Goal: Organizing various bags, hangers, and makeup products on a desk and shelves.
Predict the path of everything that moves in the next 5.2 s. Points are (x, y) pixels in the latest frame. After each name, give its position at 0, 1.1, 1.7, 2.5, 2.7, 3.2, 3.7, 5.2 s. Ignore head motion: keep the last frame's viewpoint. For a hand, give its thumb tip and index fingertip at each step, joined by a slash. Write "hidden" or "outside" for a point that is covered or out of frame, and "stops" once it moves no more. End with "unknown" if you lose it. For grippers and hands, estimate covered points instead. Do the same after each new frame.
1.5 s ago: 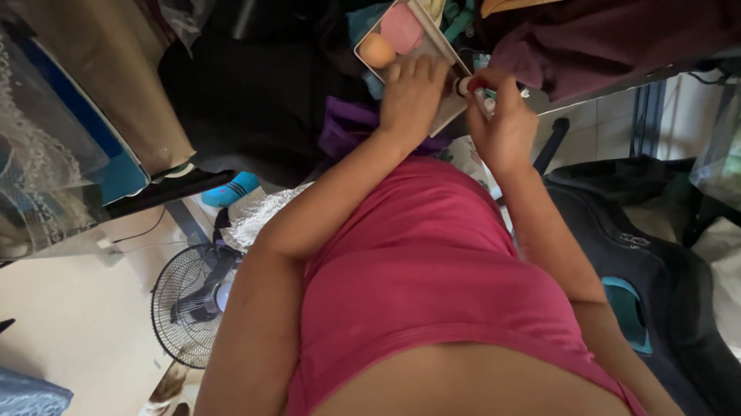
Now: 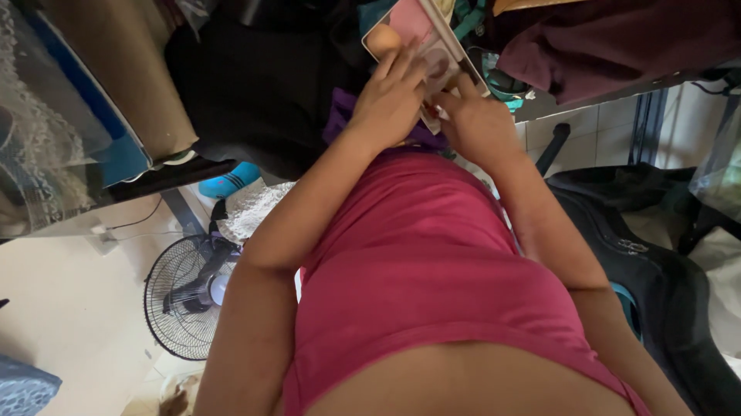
purple mesh pouch with percent sign: (347, 118) (361, 139) (365, 120) (378, 124) (377, 126) (370, 119) (367, 120) (337, 127)
shallow white makeup drawer: (426, 60) (386, 77) stops
lip gloss with peach cap: hidden hidden hidden (441, 57) (433, 48) (422, 53) stops
dark red lip gloss with metallic cap: hidden hidden hidden (377, 138) (377, 138) (385, 131) (396, 123) (413, 40)
reddish brown lip tint: hidden hidden hidden hidden hidden hidden (391, 128) (407, 75)
white squeeze tube: hidden hidden (384, 153) (479, 91) (454, 71) (438, 103) (422, 136) hidden
left hand: (418, 104)/(423, 87) (356, 193)/(355, 182) (366, 177)/(364, 165) (369, 164)/(381, 150) (365, 171)/(375, 158) (371, 181)/(370, 170) (370, 176)/(376, 160) (362, 178)/(358, 168)
right hand: (444, 120)/(434, 100) (403, 155)/(402, 155) (379, 160)/(381, 142) (455, 83)/(465, 78) (432, 66)/(453, 59) (380, 154)/(376, 143) (397, 143)/(396, 122) (361, 162)/(359, 151)

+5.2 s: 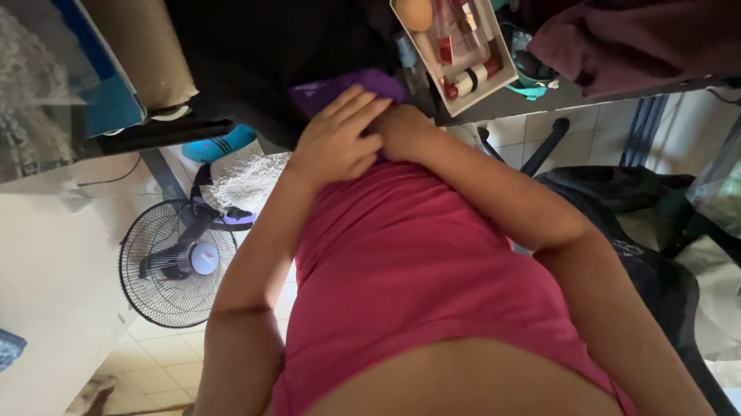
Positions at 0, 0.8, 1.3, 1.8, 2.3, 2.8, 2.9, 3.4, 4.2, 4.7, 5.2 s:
purple mesh pouch with percent sign: (353, 95) (425, 84) (396, 65) (383, 54) (380, 60) (375, 69) (360, 75) (356, 62) (348, 75) (391, 54) (418, 50)
orange makeup sponge: (415, 13) (415, 13) (415, 13) (415, 13) (415, 13) (421, 9) (423, 8) (421, 83) (391, 91) hidden hidden
white squeeze tube: hidden hidden hidden (560, 62) (472, 43) (437, 26) (453, 26) (475, 83) (553, 79) (518, 97) (452, 109)
slim pink makeup pencil with clear cap: hidden hidden hidden (516, 132) hidden hidden hidden hidden (501, 107) (483, 56) (461, 39)
small gold-capped lipstick: hidden hidden hidden hidden hidden hidden (444, 33) (453, 90) (401, 107) hidden hidden
left hand: (373, 154)/(370, 143) (371, 110)/(378, 91) (359, 97)/(360, 75) (345, 90)/(357, 67) (336, 96)/(357, 69) (335, 99)/(366, 95) (331, 91)/(369, 92) (402, 82)/(425, 65) (398, 117)/(394, 77) (366, 84)/(389, 70) (373, 85)/(387, 56)
right hand: (370, 137)/(368, 125) (403, 152)/(387, 126) (420, 140)/(412, 112) (525, 45)/(544, 11) (446, 46)/(468, 22) (415, 25)/outside (421, 31)/outside (434, 98)/(453, 67) (519, 70)/(531, 78) (493, 76)/(499, 68) (477, 97)/(466, 75)

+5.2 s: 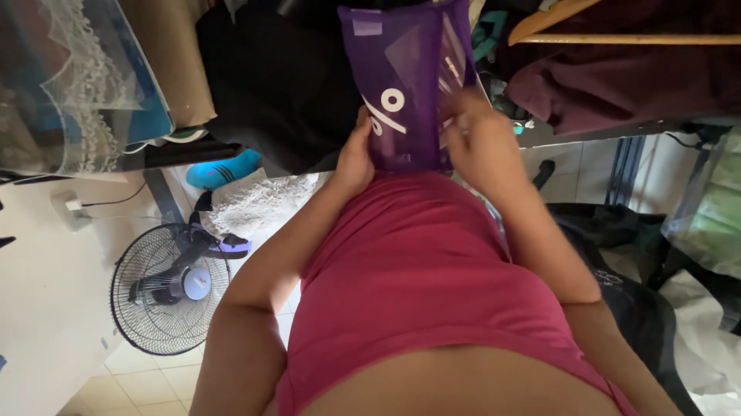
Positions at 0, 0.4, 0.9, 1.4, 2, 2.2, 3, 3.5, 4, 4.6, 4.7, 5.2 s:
purple mesh pouch with percent sign: (408, 90) (363, 108) (344, 105) (350, 101) (361, 96) (358, 95) (360, 89) (359, 89) (360, 89) (389, 119) (387, 110) (388, 97)
white squeeze tube: (433, 136) (397, 142) hidden hidden hidden hidden hidden hidden hidden hidden hidden hidden
beige makeup pen: hidden hidden (458, 94) (436, 90) (422, 104) stops
left hand: (368, 117)/(381, 94) (368, 142)/(377, 122) (333, 142)/(335, 121) (351, 144)/(350, 117) (343, 127)/(357, 109) (343, 123)/(358, 108) (344, 115)/(363, 100) (339, 118)/(363, 104) (340, 118)/(364, 104) (363, 122)/(387, 121) (362, 122)/(387, 119) (370, 117)/(381, 99)
right hand: (455, 128)/(445, 109) (380, 154)/(380, 124) (457, 87)/(451, 78) (422, 97)/(427, 80) (412, 98)/(439, 77) (424, 117)/(440, 103) (437, 91)/(451, 98) (441, 104)/(452, 99) (443, 95)/(453, 77) (453, 131)/(450, 120) (441, 165)/(426, 155) (432, 159)/(426, 145)

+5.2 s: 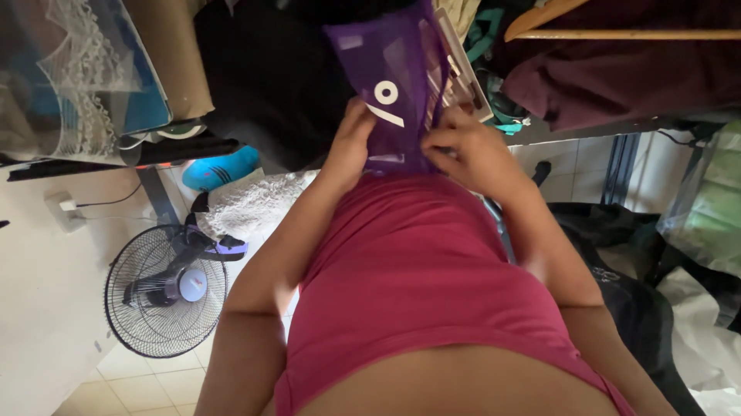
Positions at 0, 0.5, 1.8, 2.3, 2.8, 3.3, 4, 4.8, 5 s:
purple mesh pouch with percent sign: (388, 92) (382, 110) (400, 103) (459, 64) (387, 45) (384, 70) outside hidden hidden
white squeeze tube: hidden hidden hidden hidden (481, 113) (467, 89) outside hidden hidden
left hand: (369, 113)/(380, 95) (369, 131)/(375, 108) (369, 115)/(385, 102) (411, 79)/(409, 72) (367, 80)/(359, 78) (358, 105)/(359, 87) outside unknown
right hand: (432, 154)/(427, 140) (410, 179)/(405, 158) (455, 129)/(460, 117) (499, 78)/(494, 78) (508, 82)/(504, 74) (477, 98)/(504, 86) outside unknown

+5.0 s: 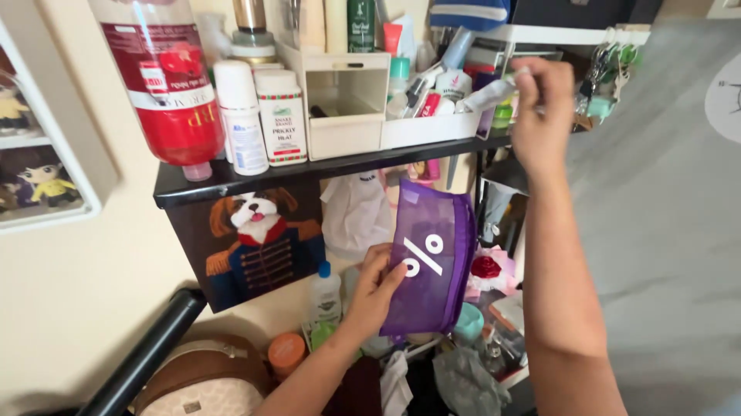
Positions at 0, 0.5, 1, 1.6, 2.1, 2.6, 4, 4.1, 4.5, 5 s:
purple mesh pouch with percent sign: (428, 259) (418, 254) (383, 279) (269, 348) outside outside outside outside outside outside
deep white drawer with pens: (346, 133) (346, 133) (349, 132) (382, 206) outside outside stops
left hand: (402, 268)/(406, 258) (391, 261)/(396, 251) (353, 292)/(359, 278) (234, 381)/(223, 352) outside outside outside outside outside outside
right hand: (523, 71)/(520, 64) (460, 97)/(460, 71) (361, 129)/(363, 108) (399, 259)/(413, 235) outside outside outside outside outside outside/(259, 414)

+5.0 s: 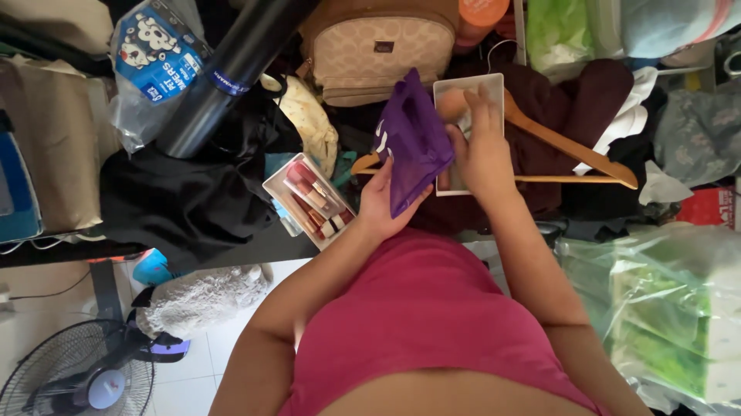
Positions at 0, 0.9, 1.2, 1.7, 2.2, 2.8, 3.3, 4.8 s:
purple mesh pouch with percent sign: (413, 142) (476, 156) (584, 129) (660, 145) (657, 116) (409, 106) (373, 176) (248, 262)
shallow white makeup drawer: (309, 202) (309, 202) (309, 202) (309, 202) (309, 202) (309, 202) (309, 202) (323, 176)
deep white drawer with pens: (469, 129) (740, 116) hidden hidden hidden hidden hidden hidden
orange makeup sponge: (452, 104) (644, 25) (644, 25) (644, 25) hidden hidden hidden hidden
left hand: (388, 161)/(411, 153) (433, 162)/(452, 102) (534, 138)/(579, 74) (632, 149)/(679, 46) (638, 141)/outside (412, 154)/(353, 74) (369, 226)/(367, 198) (296, 212)/(273, 212)
right hand: (450, 129)/(470, 96) (614, 196)/(655, 191) outside unknown

